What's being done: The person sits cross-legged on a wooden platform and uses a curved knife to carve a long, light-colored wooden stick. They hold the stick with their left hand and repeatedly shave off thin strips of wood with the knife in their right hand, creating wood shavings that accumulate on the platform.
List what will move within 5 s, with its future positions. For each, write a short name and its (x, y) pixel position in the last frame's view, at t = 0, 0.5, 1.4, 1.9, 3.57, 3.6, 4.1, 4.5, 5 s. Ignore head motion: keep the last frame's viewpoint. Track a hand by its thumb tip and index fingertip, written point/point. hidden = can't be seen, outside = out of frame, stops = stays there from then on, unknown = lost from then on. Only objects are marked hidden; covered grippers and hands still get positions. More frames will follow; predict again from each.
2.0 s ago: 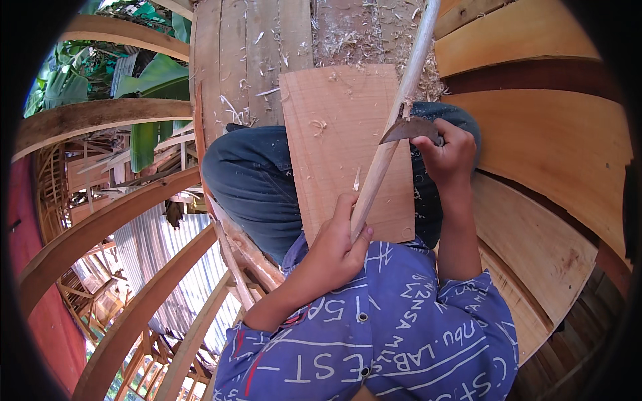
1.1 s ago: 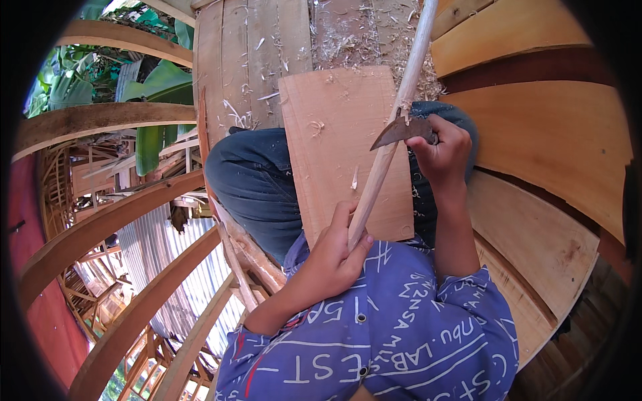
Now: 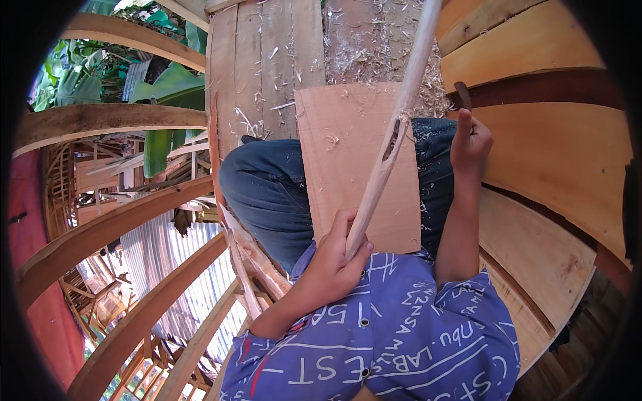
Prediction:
long pale wooden stick: (401, 120) (410, 70) (399, 72) (401, 75) (371, 74) (370, 76) (371, 82) (373, 78) (367, 80)
curved carving knife: (464, 100) (422, 118) (397, 136) (435, 119) (409, 101) (400, 116) (393, 123) (399, 104) (392, 128)
left hand: (371, 244)/(366, 218) (375, 206)/(353, 178) (379, 187)/(365, 164) (385, 192)/(366, 166) (376, 185)/(356, 165) (376, 186)/(356, 165) (374, 187)/(356, 166) (376, 186)/(356, 165) (378, 182)/(356, 163)
right hand: (450, 113)/(458, 136) (395, 141)/(390, 123) (399, 145)/(418, 157) (433, 124)/(455, 139) (401, 114)/(423, 124) (396, 122)/(420, 130) (391, 131)/(420, 130) (396, 110)/(422, 121) (390, 137)/(421, 135)

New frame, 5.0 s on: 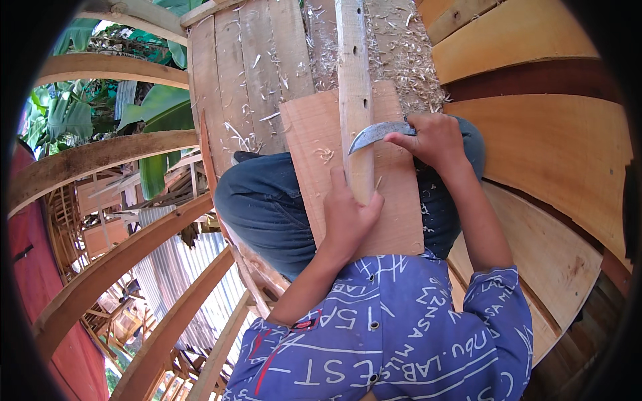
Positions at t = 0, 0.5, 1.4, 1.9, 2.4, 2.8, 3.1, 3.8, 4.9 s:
long pale wooden stick: (354, 82) (350, 79) (352, 83) (392, 86) (399, 83) (426, 73) (426, 59) (395, 66) (378, 75)
curved carving knife: (386, 130) (384, 119) (376, 137) (448, 49) (425, 116) (441, 138) (405, 173) (401, 177) (385, 205)
left hand: (376, 190)/(352, 172) (374, 187)/(349, 173) (369, 201)/(348, 172) (376, 210)/(357, 186) (388, 209)/(372, 190) (397, 228)/(395, 220) (393, 222)/(389, 213) (387, 221)/(388, 189) (391, 233)/(388, 205)
right hand: (384, 140)/(418, 133) (381, 132)/(417, 123) (376, 147)/(411, 137) (442, 61)/(457, 85) (387, 134)/(386, 128) (429, 154)/(422, 166) (396, 193)/(425, 181) (386, 197)/(423, 181) (379, 220)/(407, 201)

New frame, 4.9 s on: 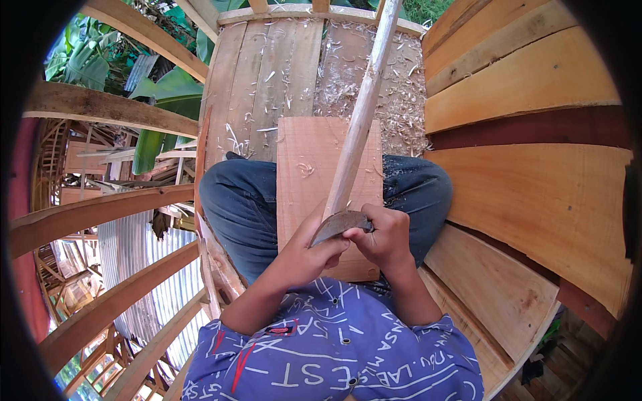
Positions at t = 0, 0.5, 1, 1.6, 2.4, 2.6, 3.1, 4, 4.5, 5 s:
long pale wooden stick: (365, 108) (369, 116) (422, 149) (368, 120) (361, 123) (362, 124) (376, 135) (374, 128) (363, 127) (368, 134)
curved carving knife: (348, 221) (360, 211) (451, 149) (355, 208) (361, 194) (363, 192) (390, 147) (353, 221) (359, 211) (372, 192)
left hand: (348, 243)/(350, 220) (345, 241)/(346, 222) (360, 279)/(366, 254) (342, 255)/(351, 235) (342, 260)/(349, 236) (343, 261)/(348, 237) (349, 278)/(356, 254) (345, 240)/(337, 229) (340, 244)/(338, 228) (347, 246)/(337, 218)
right hand: (340, 230)/(369, 223) (344, 227)/(387, 216) (438, 156)/(439, 179) (338, 224)/(385, 213) (343, 211)/(390, 198) (344, 208)/(389, 196) (376, 170)/(404, 179) (341, 236)/(374, 219) (342, 227)/(387, 213) (356, 207)/(403, 199)

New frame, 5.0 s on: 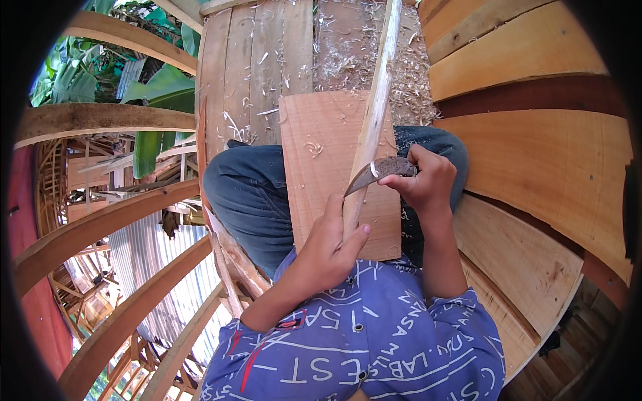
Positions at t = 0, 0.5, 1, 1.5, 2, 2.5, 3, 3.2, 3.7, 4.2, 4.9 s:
long pale wooden stick: (377, 105) (416, 130) (372, 86) (365, 90) (369, 101) (390, 112) (400, 89) (407, 88) (381, 80) (390, 85) (387, 88)
curved carving knife: (387, 166) (469, 109) (373, 176) (370, 179) (385, 169) (457, 121) (419, 150) (423, 156) (371, 172) (391, 156) (378, 171)
left hand: (366, 226)/(353, 197) (374, 253)/(368, 230) (359, 214)/(340, 185) (357, 221)/(340, 194) (359, 233)/(336, 202) (354, 246)/(332, 213) (370, 236)/(358, 212) (373, 244)/(380, 230) (356, 225)/(355, 199) (364, 235)/(364, 204) (356, 223)/(352, 199)
right hand: (372, 183)/(419, 172) (457, 120)/(459, 146) (357, 189)/(374, 185) (357, 198)/(400, 187) (368, 188)/(414, 175) (452, 132)/(449, 147) (364, 182)/(363, 160) (378, 178)/(373, 166) (361, 188)/(401, 177) (379, 165)/(423, 159) (364, 190)/(405, 179)

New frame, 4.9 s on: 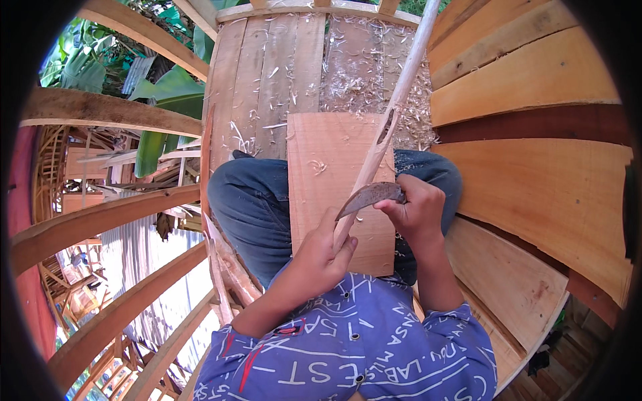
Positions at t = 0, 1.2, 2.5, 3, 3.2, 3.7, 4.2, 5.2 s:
long pale wooden stick: (392, 114) (378, 117) (404, 131) (392, 136) (412, 141) (381, 119) (390, 130) (369, 126)
curved carving knife: (377, 192) (368, 199) (434, 136) (420, 130) (437, 141) (381, 180) (402, 149) (375, 175)
left hand: (354, 241)/(351, 218) (349, 233)/(341, 214) (356, 248)/(351, 231) (360, 256)/(358, 240) (356, 259)/(354, 245) (353, 244)/(348, 227) (352, 267)/(346, 247) (342, 256)/(341, 231)
right hand: (363, 210)/(402, 202) (356, 212)/(397, 204) (421, 148)/(438, 168) (413, 145)/(435, 159) (433, 150)/(442, 161) (344, 207)/(345, 179) (388, 174)/(408, 182) (377, 179)/(396, 188)

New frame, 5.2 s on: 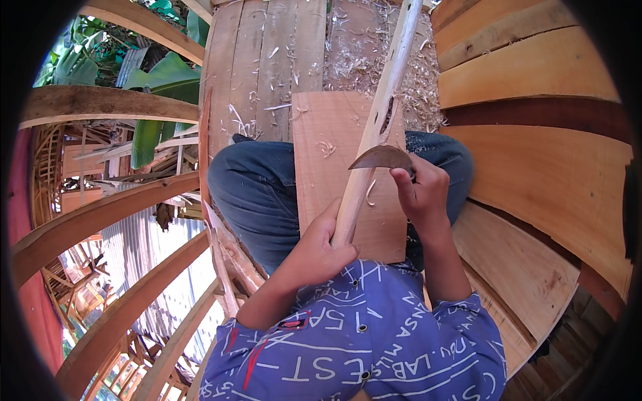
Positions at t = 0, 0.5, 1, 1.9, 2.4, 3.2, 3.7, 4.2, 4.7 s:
long pale wooden stick: (383, 105) (382, 106) (379, 112) (383, 117) (365, 117) (355, 113) (373, 121) (369, 117) (377, 119)
curved carving knife: (388, 157) (395, 179) (386, 191) (398, 174) (365, 202) (375, 184) (384, 178) (371, 168) (371, 198)
left hand: (356, 245)/(354, 217) (369, 236)/(355, 199) (366, 241)/(349, 202) (377, 249)/(361, 210) (363, 246)/(347, 203) (361, 248)/(348, 205) (361, 246)/(345, 205) (360, 245)/(346, 208) (367, 248)/(356, 209)
right hand: (391, 161)/(410, 171) (389, 191)/(397, 196) (376, 203)/(410, 198) (388, 186)/(423, 181) (365, 203)/(391, 200) (373, 182)/(396, 181) (370, 195)/(396, 187) (367, 191)/(386, 188) (363, 206)/(380, 194)

